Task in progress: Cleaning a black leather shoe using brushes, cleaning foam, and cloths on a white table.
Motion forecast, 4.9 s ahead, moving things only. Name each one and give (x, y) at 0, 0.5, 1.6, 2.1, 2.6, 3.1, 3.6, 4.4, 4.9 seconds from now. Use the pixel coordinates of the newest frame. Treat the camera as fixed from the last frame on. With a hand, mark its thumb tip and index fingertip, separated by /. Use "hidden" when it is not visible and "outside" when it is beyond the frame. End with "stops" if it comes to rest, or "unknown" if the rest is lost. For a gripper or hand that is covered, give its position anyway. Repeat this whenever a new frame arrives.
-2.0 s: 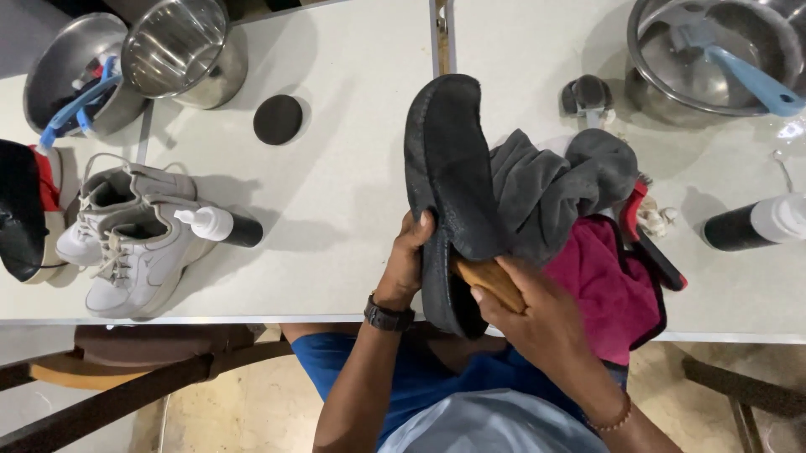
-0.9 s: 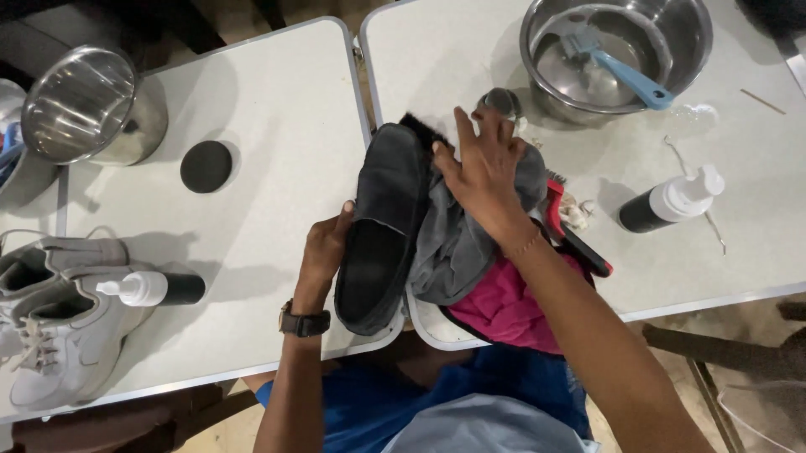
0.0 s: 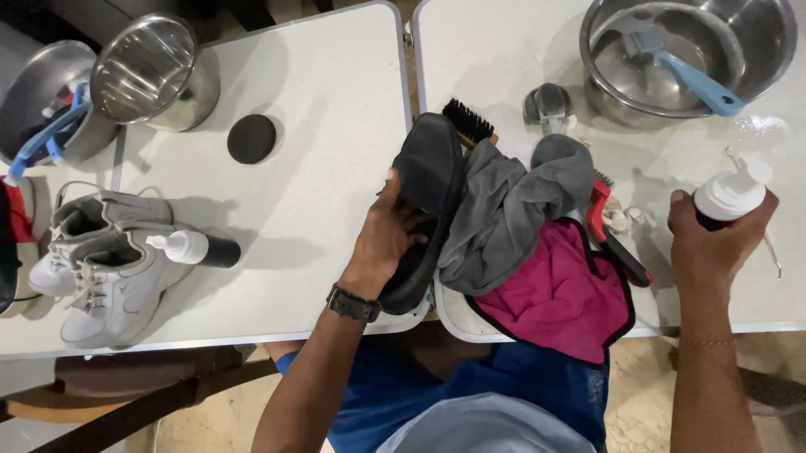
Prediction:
black leather loafer: (422, 208) (434, 197) (453, 231) (449, 242) (448, 251) (447, 254) stops
black foam bottle with white pump: (728, 201) (712, 225) (630, 250) (483, 323) (449, 325) (483, 297) (535, 247) (737, 224) (749, 230)
left hand: (391, 171)/(418, 172) (384, 177)/(405, 196) (387, 287)/(363, 232) (387, 279)/(377, 250) (386, 288)/(379, 261) (384, 288)/(380, 263) (380, 289)/(383, 269) (391, 307)/(393, 320) (401, 312)/(386, 340)
right hand: (679, 191)/(736, 181) (686, 210)/(765, 175) (602, 257)/(644, 208) (466, 329)/(465, 288) (441, 336)/(423, 297) (469, 304)/(465, 271) (519, 263)/(529, 226) (710, 202)/(775, 201) (686, 249)/(764, 259)

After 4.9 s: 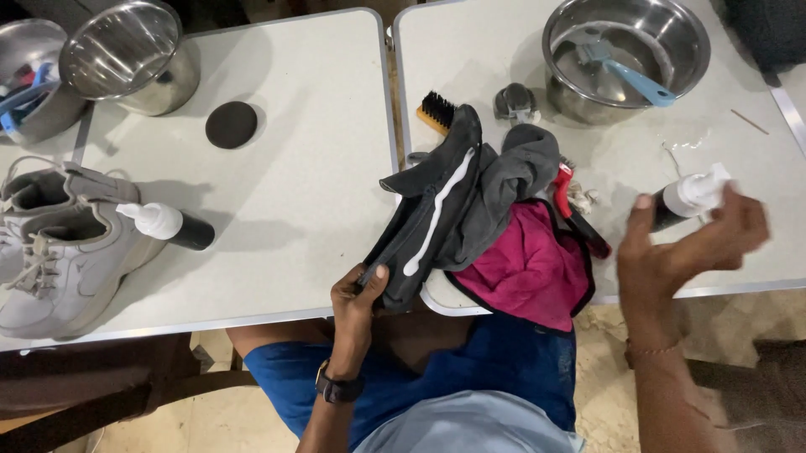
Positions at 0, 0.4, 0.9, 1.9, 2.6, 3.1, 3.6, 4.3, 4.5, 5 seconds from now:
black leather loafer: (426, 211) (422, 204) (419, 196) (419, 196) (421, 196) (424, 195) (450, 185) (452, 190) stops
gray scrub brush with pale handle: (516, 111) (516, 111) (517, 113) (560, 38) (593, 66) (597, 60) (636, 21) (600, 76) (628, 83) (607, 86)
gray cloth: (499, 195) (491, 187) (487, 185) (509, 174) stops
left hand: (385, 267)/(370, 295) (383, 262)/(369, 290) (381, 257)/(378, 280) (383, 256)/(376, 280) (382, 257)/(380, 278) (386, 256)/(376, 279) (417, 257)/(392, 251) (428, 265)/(407, 252) (432, 266)/(414, 259) (432, 269)/(414, 260)
right hand: (637, 192)/(699, 189) (525, 151)/(529, 143) (525, 175)/(537, 155) (562, 84)/(567, 62) (605, 77)/(602, 75) (608, 70)/(603, 76) (635, 55)/(636, 27) (616, 117)/(602, 110) (629, 102)/(622, 96) (615, 126)/(607, 108)

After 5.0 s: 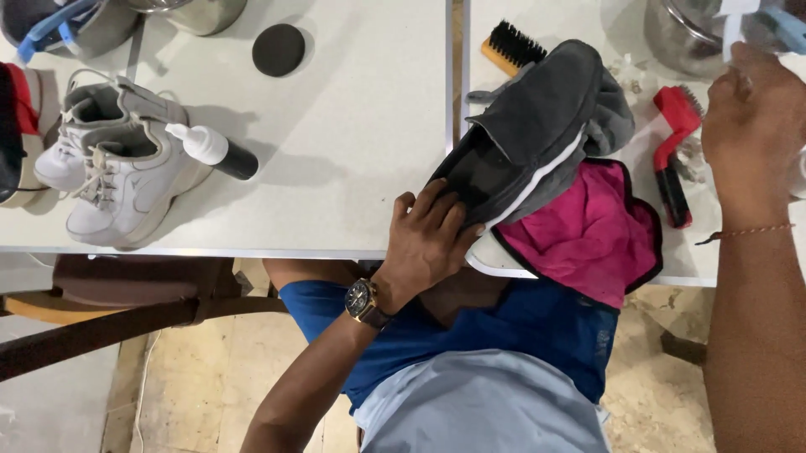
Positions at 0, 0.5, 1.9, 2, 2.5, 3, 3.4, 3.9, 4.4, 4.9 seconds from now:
black leather loafer: (519, 138) (521, 137) (474, 130) (470, 122) (450, 97) (462, 133) (491, 139) (457, 146) (451, 137) (464, 137)
gray scrub brush with pale handle: (733, 23) (742, 24) (528, 177) (519, 195) (539, 157) (545, 130) (586, 124) (534, 147) (511, 194) (525, 208)
left hand: (482, 224)/(463, 212) (490, 220)/(469, 212) (462, 127)/(477, 106) (452, 140)/(465, 126) (446, 158)/(461, 127) (453, 163)/(469, 144) (486, 169)/(488, 147) (447, 162)/(460, 147) (396, 134)/(435, 109) (404, 127)/(447, 112)
right hand: (737, 75)/(732, 49) (737, 81)/(747, 50) (533, 241)/(535, 201) (530, 254)/(531, 216) (541, 229)/(548, 183) (549, 205)/(557, 155) (585, 199)/(590, 152) (544, 217)/(544, 171) (526, 250)/(522, 210) (538, 258)/(535, 220)

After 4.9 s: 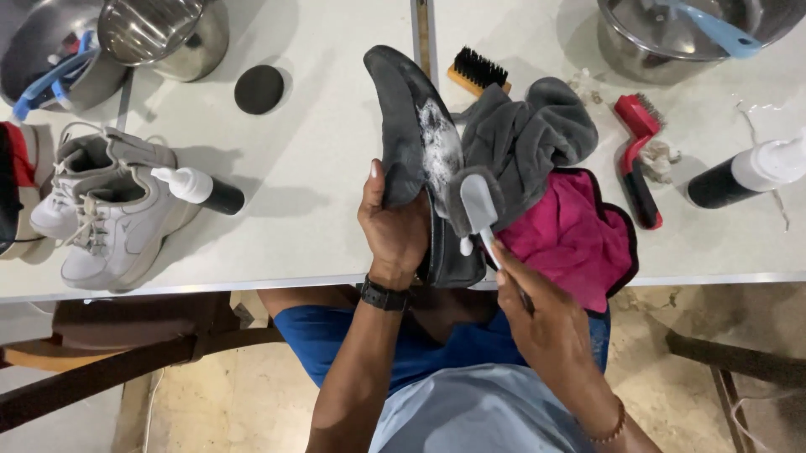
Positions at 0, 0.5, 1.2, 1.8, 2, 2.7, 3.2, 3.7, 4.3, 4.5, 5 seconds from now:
gray scrub brush with pale handle: (484, 226) (475, 211) (472, 210) (485, 207) (480, 206) (494, 236) (477, 225) (462, 191) (454, 253) (448, 192) (468, 204)
left hand: (367, 159)/(406, 141) (373, 162)/(397, 138) (365, 150)/(399, 135) (362, 151)/(397, 136) (360, 153)/(398, 136) (388, 176)/(409, 139) (378, 198)/(426, 157) (375, 195)/(432, 165) (362, 190)/(418, 149) (364, 193)/(425, 155) (363, 182)/(417, 143)
right hand: (500, 273)/(494, 237) (493, 267)/(488, 229) (487, 265)/(487, 229) (503, 255)/(498, 224) (496, 249)/(489, 223) (512, 288)/(509, 256) (494, 275)/(491, 242) (477, 247)/(475, 209) (481, 304)/(471, 266) (464, 242)/(459, 207) (488, 252)/(481, 219)

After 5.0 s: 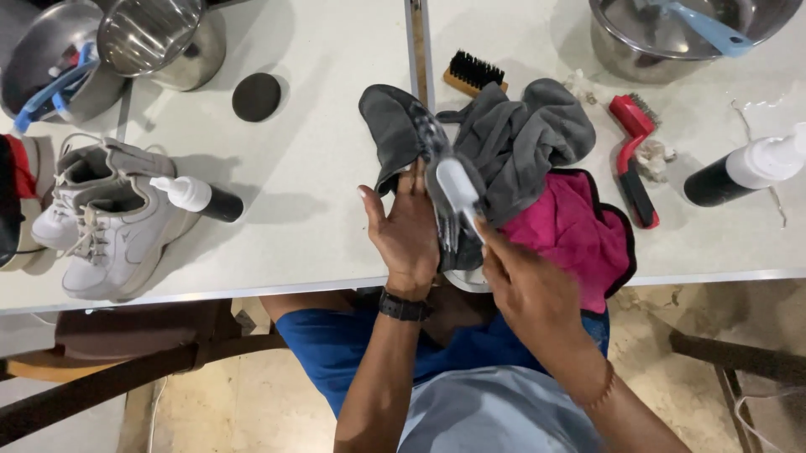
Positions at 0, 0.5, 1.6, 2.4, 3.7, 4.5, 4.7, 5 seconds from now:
gray scrub brush with pale handle: (466, 208) (483, 254) (496, 225) (478, 231) (470, 226) (468, 211) (485, 215) (505, 234)
left hand: (362, 188)/(414, 148) (362, 187)/(407, 146) (444, 210)/(454, 175) (411, 203)/(442, 164) (391, 201)/(434, 172) (388, 203)/(430, 166) (414, 203)/(441, 173) (435, 201)/(434, 187)
right hand: (487, 256)/(479, 222) (511, 308)/(501, 268) (513, 279)/(509, 242) (494, 286)/(494, 251) (495, 277)/(487, 242) (494, 261)/(485, 226) (508, 260)/(501, 231) (537, 280)/(520, 245)

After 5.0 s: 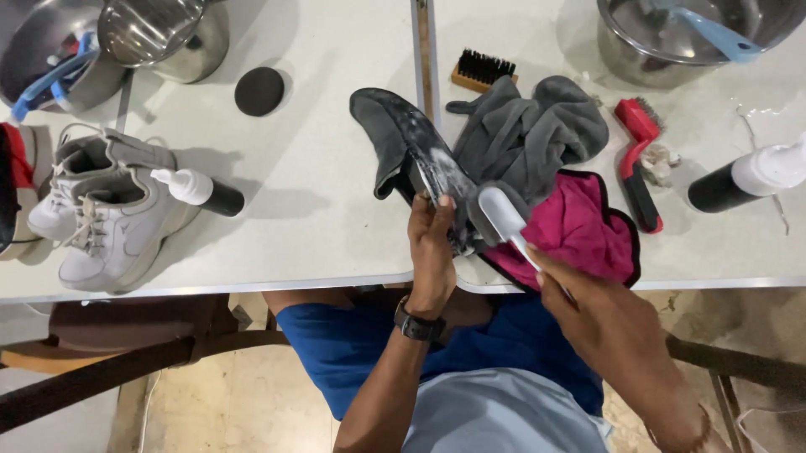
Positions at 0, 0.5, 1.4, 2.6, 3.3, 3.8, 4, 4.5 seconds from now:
black leather loafer: (416, 166) (412, 164) (414, 171) (406, 164) (400, 170) stops
gray scrub brush with pale handle: (511, 234) (499, 230) (481, 213) (489, 232) (501, 227) (489, 259) (508, 223) (485, 261)
left hand: (440, 199)/(439, 185) (437, 200)/(441, 189) (430, 206)/(430, 201) (433, 199)/(433, 199) (450, 195)/(461, 209) (443, 190)/(462, 202) (447, 192)/(460, 202) (440, 187)/(450, 210)
right hand: (542, 281)/(525, 246) (528, 278)/(519, 243) (493, 251)/(480, 223) (516, 283)/(506, 249) (512, 279)/(514, 247) (504, 310)/(502, 277) (516, 275)/(518, 245) (495, 317)/(496, 282)

